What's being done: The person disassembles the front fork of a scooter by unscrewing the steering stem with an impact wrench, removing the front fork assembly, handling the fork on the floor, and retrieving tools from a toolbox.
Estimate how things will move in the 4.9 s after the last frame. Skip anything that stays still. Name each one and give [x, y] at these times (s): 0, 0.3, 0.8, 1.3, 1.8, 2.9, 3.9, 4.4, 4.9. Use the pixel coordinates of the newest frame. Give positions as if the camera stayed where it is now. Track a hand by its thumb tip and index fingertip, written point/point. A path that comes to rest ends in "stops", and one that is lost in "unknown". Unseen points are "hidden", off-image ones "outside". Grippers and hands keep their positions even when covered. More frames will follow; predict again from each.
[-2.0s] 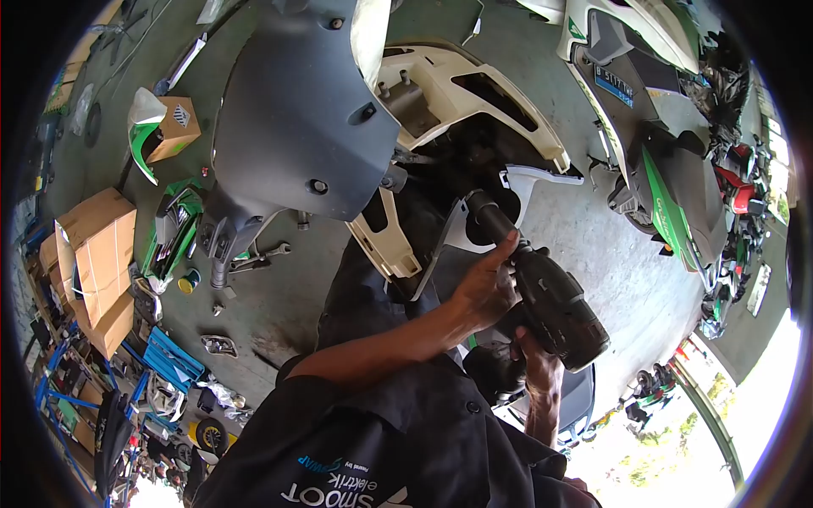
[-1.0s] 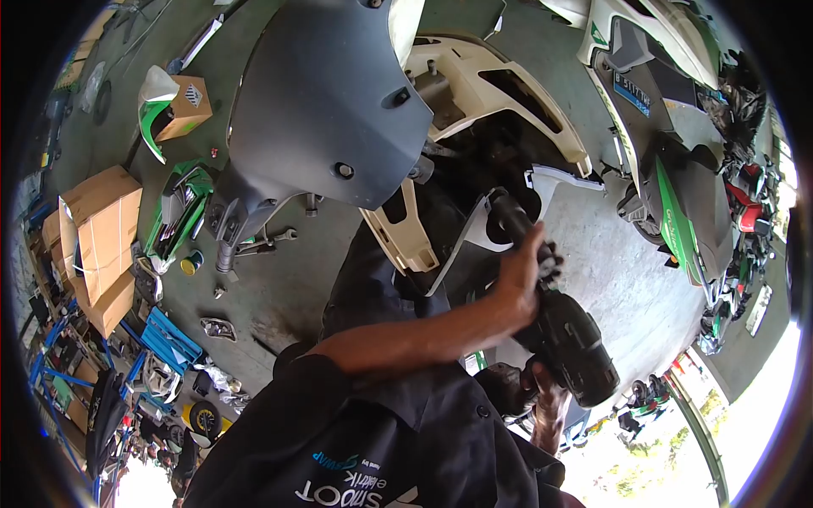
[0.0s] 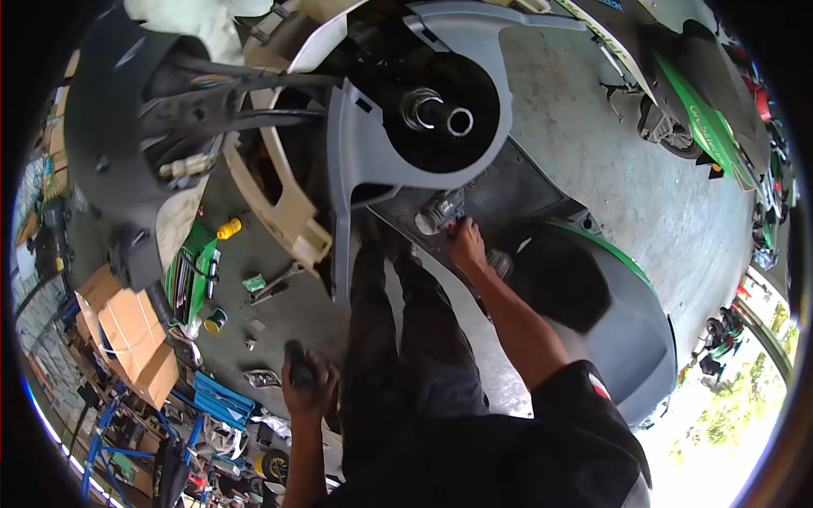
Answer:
cordless impact wrench: [447, 216] [493, 221] [458, 195] [458, 195] [458, 195] [458, 195] [458, 195] [458, 195] [445, 187]
long black impact socket: [300, 366] [309, 399] [332, 384] [322, 391] [316, 386] [262, 302] [293, 259] [298, 294] [322, 334]
small steel nut: hidden hidden hidden hidden [351, 389] [305, 304] [295, 258] [312, 266] [312, 266]
left hand: [286, 361]/[297, 355] [299, 395]/[309, 388] [314, 373]/[327, 370] [309, 385]/[324, 381] [310, 385]/[323, 382] [258, 302]/[270, 300] [270, 259]/[276, 258] [293, 285]/[305, 284] [313, 323]/[322, 324]
right hand: [451, 235]/[463, 226] [440, 199]/[449, 182] [431, 113]/[459, 95] [457, 112]/[444, 90] [453, 122]/[426, 79] [284, 311]/[292, 309] [292, 262]/[302, 265] [293, 310]/[306, 309] [422, 228]/[431, 209]

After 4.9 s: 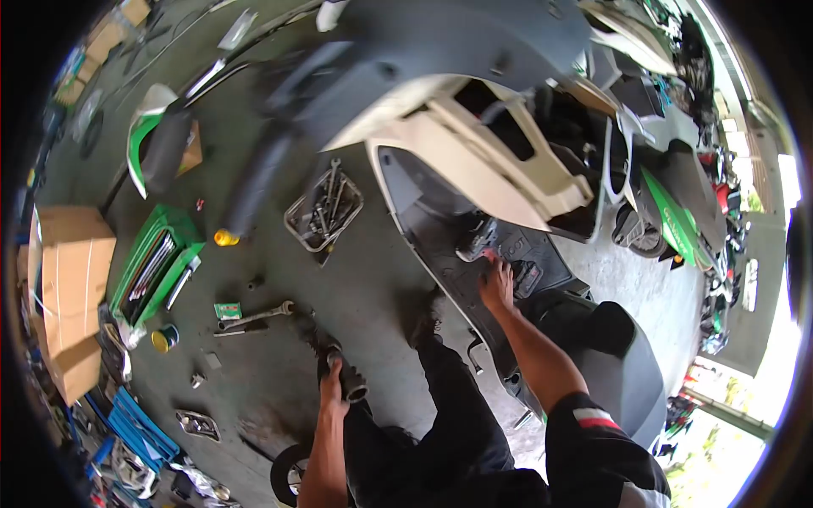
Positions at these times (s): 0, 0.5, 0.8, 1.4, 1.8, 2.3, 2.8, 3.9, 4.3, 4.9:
cordless impact wrench: [489, 250] [487, 259] [562, 326] [629, 359] [670, 365] [667, 277] [671, 250] [668, 259] [654, 255] [670, 246]
long black impact socket: [346, 373] [456, 362] [519, 309] [618, 297] [637, 262] [627, 151] [619, 157] [618, 163] [614, 153] [616, 151]
left hand: [339, 359]/[347, 363] [466, 354]/[449, 347] [519, 322]/[522, 293] [631, 301]/[642, 272] [661, 299]/[668, 280] [663, 196]/[672, 176] [629, 151]/[638, 178] [626, 160]/[651, 169] [611, 154]/[641, 176] [618, 143]/[640, 172]
right hand: [480, 277]/[491, 260] [501, 273]/[501, 268] [579, 328]/[564, 330] [649, 356]/[640, 346] [689, 341]/[686, 321] [684, 276]/[678, 261] [689, 261]/[691, 242] [674, 285]/[671, 255] [669, 261]/[667, 241] [672, 246]/[665, 239]

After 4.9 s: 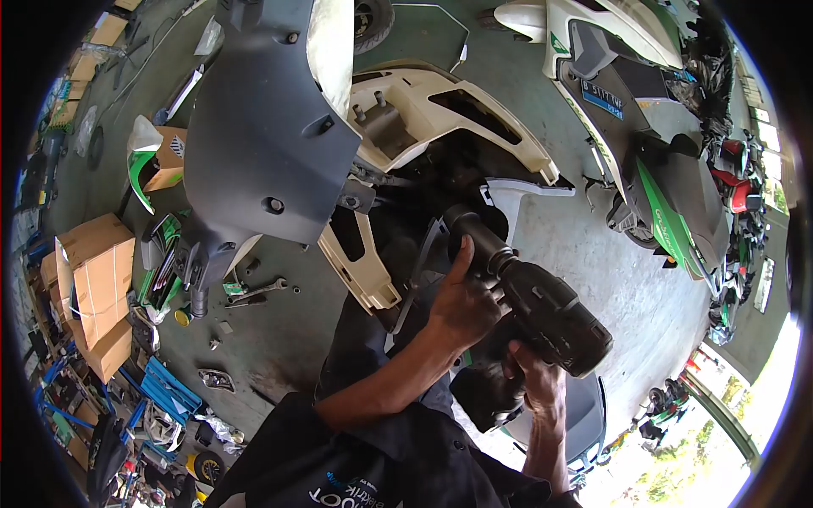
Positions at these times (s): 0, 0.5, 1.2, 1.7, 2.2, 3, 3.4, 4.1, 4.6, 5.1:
cordless impact wrench: [550, 320] [543, 326] [536, 333] [570, 394] [490, 421] [440, 266] stops
long black impact socket: [473, 234] [473, 237] [475, 239] [509, 280] [453, 333] [325, 352] [317, 363] [326, 378] [319, 387] [273, 390]
large steering stem nut: hidden hidden hidden hidden hidden hidden [318, 353] [329, 370] [335, 375] [288, 367]
left hand: [460, 237]/[509, 252] [460, 239]/[506, 254] [465, 237]/[511, 254] [523, 302]/[548, 320] [458, 339]/[469, 351] [318, 351]/[330, 359] [330, 375]/[310, 366] [337, 391]/[318, 379] [328, 395]/[308, 383] [276, 403]/[261, 392]
right hand: [510, 344]/[513, 330] [502, 349]/[508, 333] [500, 354]/[508, 337] [527, 400]/[543, 379] [460, 429]/[473, 405] [440, 284]/[451, 273] [438, 271]/[446, 257] [410, 298]/[411, 280] [329, 394]/[328, 380] [276, 372]/[279, 363]

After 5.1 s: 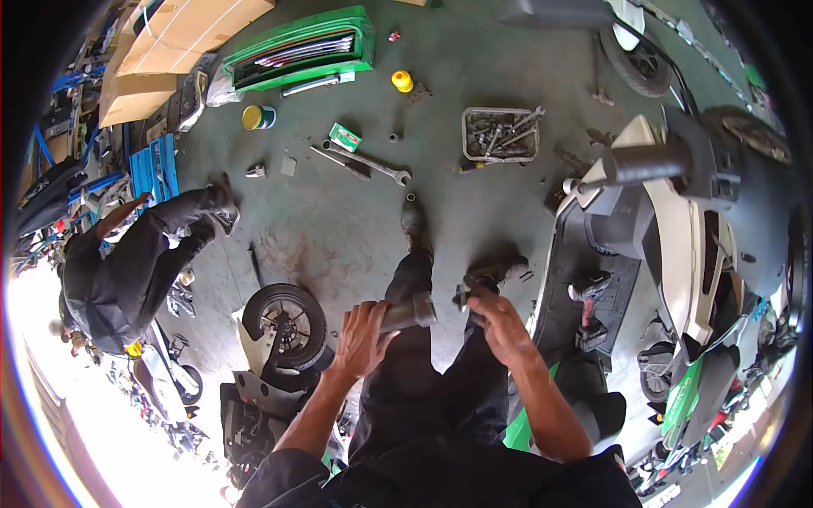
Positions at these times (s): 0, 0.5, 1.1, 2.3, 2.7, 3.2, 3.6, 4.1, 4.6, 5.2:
long black impact socket: [409, 312] [319, 325] hidden hidden hidden [679, 9] outside outside outside [486, 58]
T-handle socket wrench: hidden hidden hidden hidden hidden hidden hidden hidden [607, 8] [516, 68]
large steering stem nut: [462, 300] [505, 270] hidden hidden hidden hidden hidden hidden hidden hidden
left hand: [395, 332]/[385, 302] [320, 338]/[310, 340] [264, 221]/[258, 241] unknown
right hand: [471, 301]/[462, 288] [485, 275]/[503, 263] [480, 269]/[479, 281] outside outside unknown

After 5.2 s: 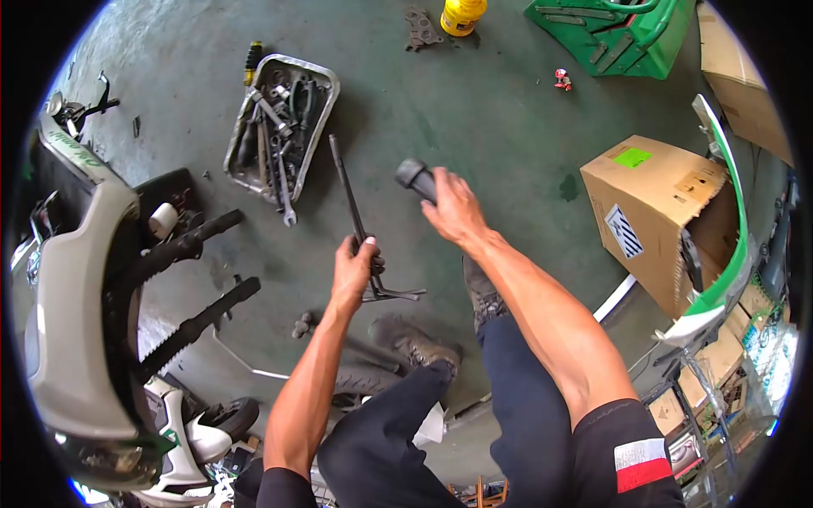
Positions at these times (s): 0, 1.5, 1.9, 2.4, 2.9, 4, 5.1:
long black impact socket: [422, 182] [384, 162] stops
scooter front fork assembly: [191, 286] [191, 286] [191, 286] [191, 286] [160, 309] [234, 313] [303, 332]
T-handle socket wrench: [356, 222] [539, 84] [480, 102] [464, 145] stops
left hand: [373, 237]/[373, 242] [301, 213]/[309, 197] [261, 291]/[264, 286] [181, 350]/[184, 349] [169, 336]/[175, 336] [250, 361]/[253, 363] [294, 360]/[302, 354]
right hand: [426, 205]/[437, 176] [532, 90]/[541, 93] [472, 67]/[468, 42] [133, 425]/[145, 409] [114, 432]/[117, 424] [102, 461]/[94, 452] [358, 292]/[362, 271]

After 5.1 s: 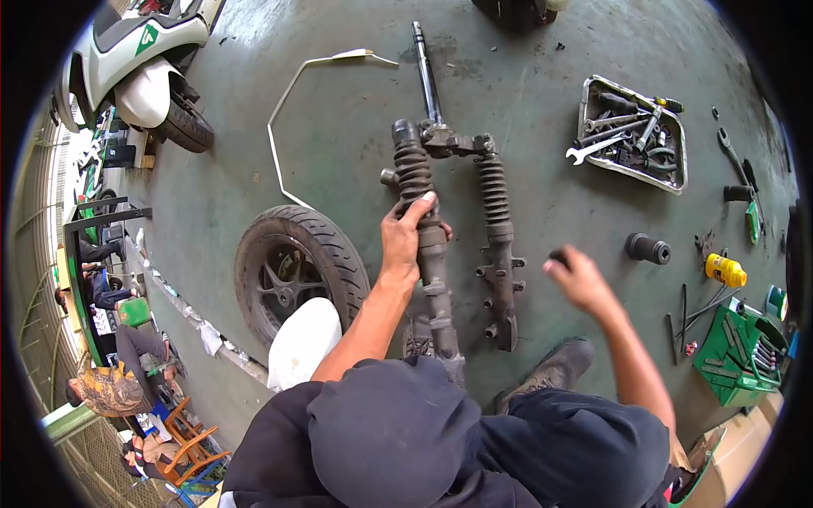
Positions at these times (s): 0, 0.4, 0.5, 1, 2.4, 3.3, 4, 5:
scooter front fork assembly: [455, 197] [510, 182] [528, 181] [514, 200] [523, 204] [548, 191] [545, 188] [457, 201]
left hand: [432, 195]/[433, 204] [535, 171]/[520, 177] [556, 176]/[536, 177] [519, 198]/[523, 191] [543, 231]/[545, 235] [521, 245]/[523, 244] [517, 296]/[512, 307] [430, 262]/[449, 273]
right hand: [547, 262]/[556, 256] [564, 256]/[529, 266] [590, 250]/[541, 262] [580, 259]/[536, 275] [590, 261]/[545, 277] [615, 256]/[602, 262] [610, 258]/[597, 266] [542, 300]/[554, 287]

